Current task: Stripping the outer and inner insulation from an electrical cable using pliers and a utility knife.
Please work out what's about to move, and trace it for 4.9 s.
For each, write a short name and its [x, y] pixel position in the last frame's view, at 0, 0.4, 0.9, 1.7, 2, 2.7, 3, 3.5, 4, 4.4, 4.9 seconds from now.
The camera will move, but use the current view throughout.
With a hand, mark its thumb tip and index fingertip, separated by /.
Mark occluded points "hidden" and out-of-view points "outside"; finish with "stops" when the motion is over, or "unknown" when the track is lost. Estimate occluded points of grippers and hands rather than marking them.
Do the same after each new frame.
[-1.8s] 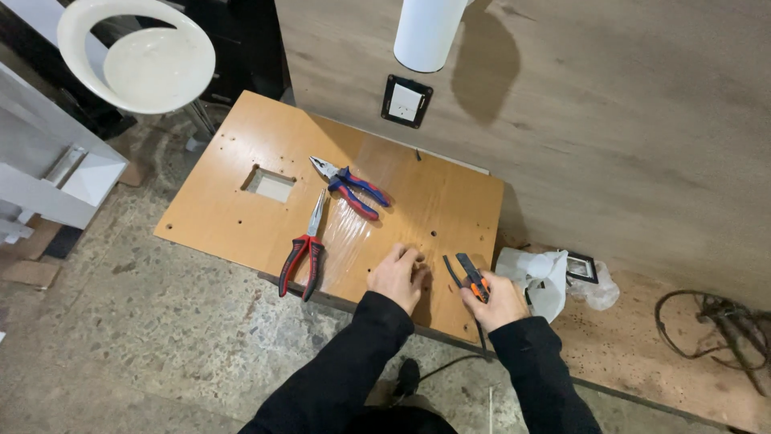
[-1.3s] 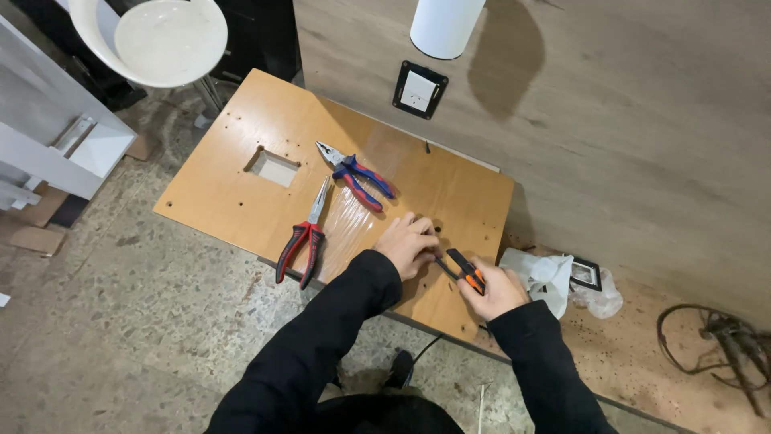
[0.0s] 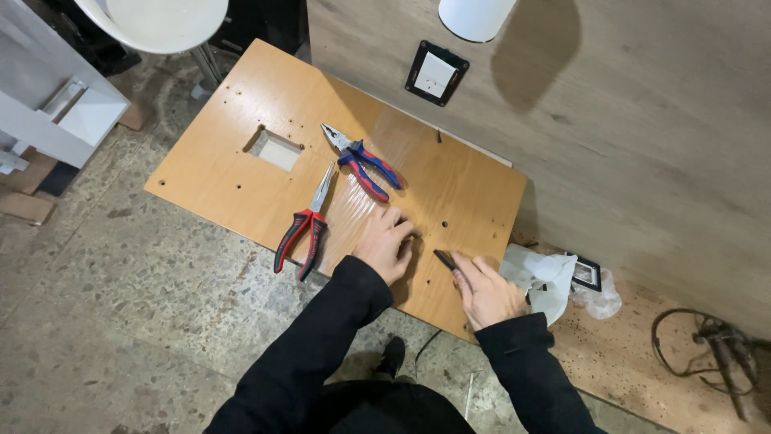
black electrical cable: [448, 264] [448, 265] [447, 261] [443, 256] [444, 256] [445, 256] [445, 258] [449, 260] [449, 263] [453, 266] [462, 277]
orange and black utility knife: [459, 270] [458, 270] [456, 270] [456, 268] [456, 268] [458, 269] [459, 272] [463, 274] [467, 278] [473, 282] [484, 263]
left hand: [409, 245]/[416, 235] [410, 246]/[417, 239] [427, 254]/[434, 241] [432, 252]/[438, 246] stops
right hand: [458, 276]/[455, 254] [456, 273]/[453, 253] [455, 273]/[454, 253] [456, 279]/[454, 246] [457, 279]/[455, 247] [456, 280]/[456, 250] [459, 281]/[458, 252] [466, 285]/[463, 257] [470, 288]/[466, 261] [478, 292]/[471, 264] [483, 283]/[479, 256]

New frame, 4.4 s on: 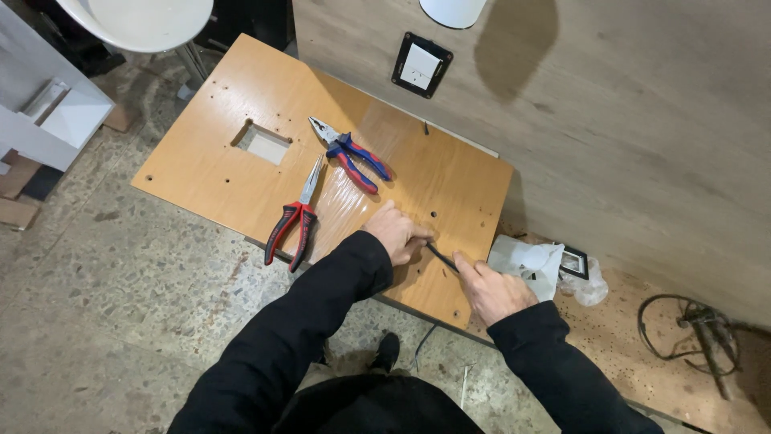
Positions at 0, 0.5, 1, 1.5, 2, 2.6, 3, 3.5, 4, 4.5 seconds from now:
black electrical cable: [442, 258] [451, 269] [443, 242] [460, 285] [471, 346] [480, 362] [485, 369] [482, 377] [476, 372] [470, 364]
orange and black utility knife: [461, 271] [471, 253] [481, 211] stops
left hand: [421, 243]/[429, 239] [418, 244]/[426, 241] [430, 237]/[437, 226] [450, 282]/[458, 270] [468, 318]/[478, 311] [489, 332]/[490, 329] [495, 335]/[498, 331] [493, 346]/[493, 345] [489, 341]/[498, 336] [478, 333]/[491, 326]
right hand: [467, 282]/[460, 255] [472, 273]/[467, 247] [443, 255]/[431, 248] [454, 294]/[443, 295] [496, 318]/[515, 284] [497, 334]/[516, 311] [502, 329]/[522, 323] [500, 346]/[525, 332] [496, 345]/[522, 337] [487, 336]/[511, 329]

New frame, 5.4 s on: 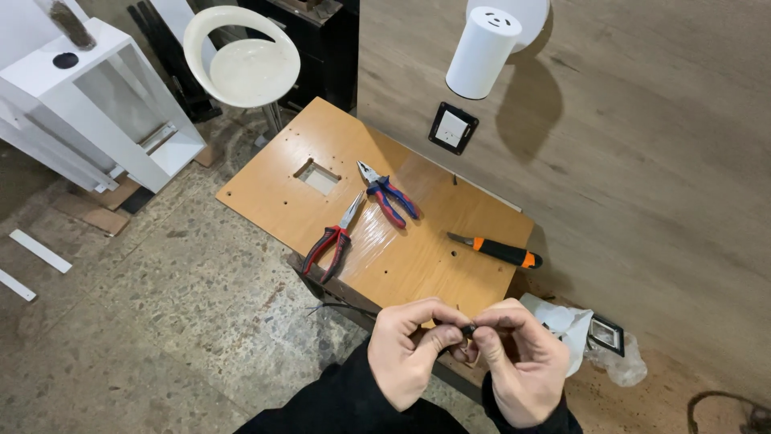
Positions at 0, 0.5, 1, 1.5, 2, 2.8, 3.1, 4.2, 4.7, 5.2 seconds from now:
black electrical cable: [466, 332] [422, 340] [446, 329] [438, 290] [426, 285] [401, 266] [404, 267] [401, 269] stops
orange and black utility knife: [501, 251] [501, 251] [501, 251] [501, 251] [501, 251] [414, 269] [414, 269] [445, 273] [443, 272] [415, 272]
left hand: [455, 330]/[467, 330] [433, 317]/[443, 321] [433, 314]/[439, 301] [419, 283]/[416, 273] [400, 276]/[393, 266] [404, 273]/[396, 262] [405, 274]/[395, 263] [395, 279]/[397, 267] stops
right hand: [478, 332]/[478, 323] [428, 357]/[427, 328] [459, 357]/[462, 350] [456, 310]/[462, 304] [447, 274]/[455, 261] [414, 274]/[414, 264] [413, 271]/[414, 263] [422, 277]/[413, 266] [420, 275]/[414, 266] [422, 279]/[419, 273]

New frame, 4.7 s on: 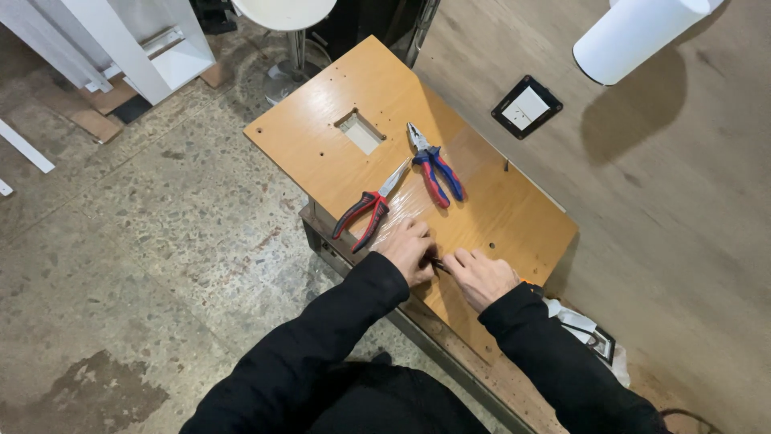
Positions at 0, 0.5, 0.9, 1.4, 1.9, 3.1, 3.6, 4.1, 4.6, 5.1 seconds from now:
black electrical cable: [437, 264] [438, 265] [438, 267] [440, 268] [439, 269] [441, 269] [442, 272] [445, 280] [463, 285] [450, 316]
orange and black utility knife: [484, 276] [451, 268] [451, 271] [452, 272] [451, 273] [454, 275] [455, 276] [454, 277] [483, 294] [500, 236]
left hand: [427, 267]/[431, 255] [427, 268]/[432, 257] [427, 270]/[432, 258] [428, 269]/[433, 256] [426, 270]/[436, 256] [425, 269]/[436, 256] [426, 273]/[432, 260] [427, 271]/[429, 261] [444, 281]/[448, 262] [457, 297]/[458, 288]
right hand: [457, 272]/[452, 262] [458, 277]/[456, 270] [459, 282]/[457, 274] [465, 287]/[458, 275] [466, 290]/[459, 277] [464, 288]/[460, 280] [470, 294]/[464, 283] [464, 291]/[467, 287] [461, 302]/[472, 290] [484, 244]/[502, 239]

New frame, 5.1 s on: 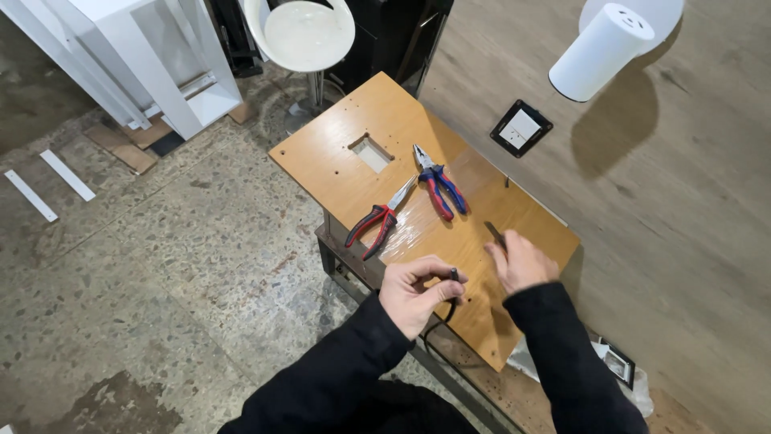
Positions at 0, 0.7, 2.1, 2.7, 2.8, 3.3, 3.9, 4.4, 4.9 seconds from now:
black electrical cable: [453, 306] [253, 322] [323, 240] [330, 246] [331, 243] [342, 240] stops
blue and red combination pliers: [432, 176] [434, 177] [426, 274] [429, 278] [430, 277] [435, 274] stops
left hand: [459, 288]/[460, 281] [272, 330]/[275, 313] [313, 235]/[325, 238] [322, 242]/[337, 251] [325, 239]/[338, 251] [337, 234]/[346, 249] [341, 234]/[350, 248] [334, 240]/[341, 240] [337, 228]/[343, 236]
right hand: [487, 249]/[504, 245] [440, 218]/[453, 209] [415, 281]/[422, 264] [423, 281]/[430, 262] [427, 282]/[432, 264] [436, 288]/[442, 265] [442, 263]/[441, 257] [437, 275]/[437, 260] [433, 240]/[439, 254]

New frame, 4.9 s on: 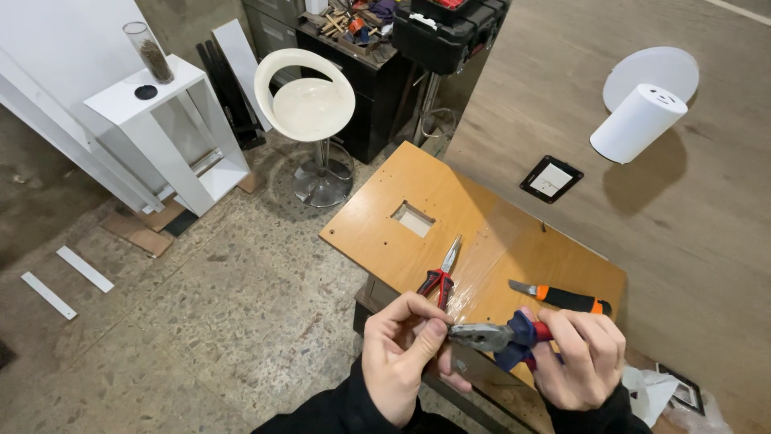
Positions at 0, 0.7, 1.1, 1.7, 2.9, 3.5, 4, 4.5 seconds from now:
black electrical cable: [448, 332] [439, 366] [444, 377] [466, 356] [470, 370] [474, 381] [471, 397] [476, 387]
blue and red combination pliers: [516, 340] [517, 345] [517, 346] [519, 340] [529, 349] [521, 335] [506, 342] [513, 351]
left hand: [442, 319]/[446, 325] [443, 316]/[448, 321] [444, 322]/[451, 326] [459, 351]/[456, 344] [469, 372]/[463, 365] [470, 377]/[473, 370] [450, 388]/[466, 388] [466, 393]/[473, 390]
right hand: [527, 315]/[539, 329] [524, 320]/[539, 343] [521, 326]/[542, 351] [477, 380]/[477, 362] [475, 378]/[478, 371] [487, 386]/[485, 381] [478, 388]/[471, 385] [484, 395]/[481, 391]

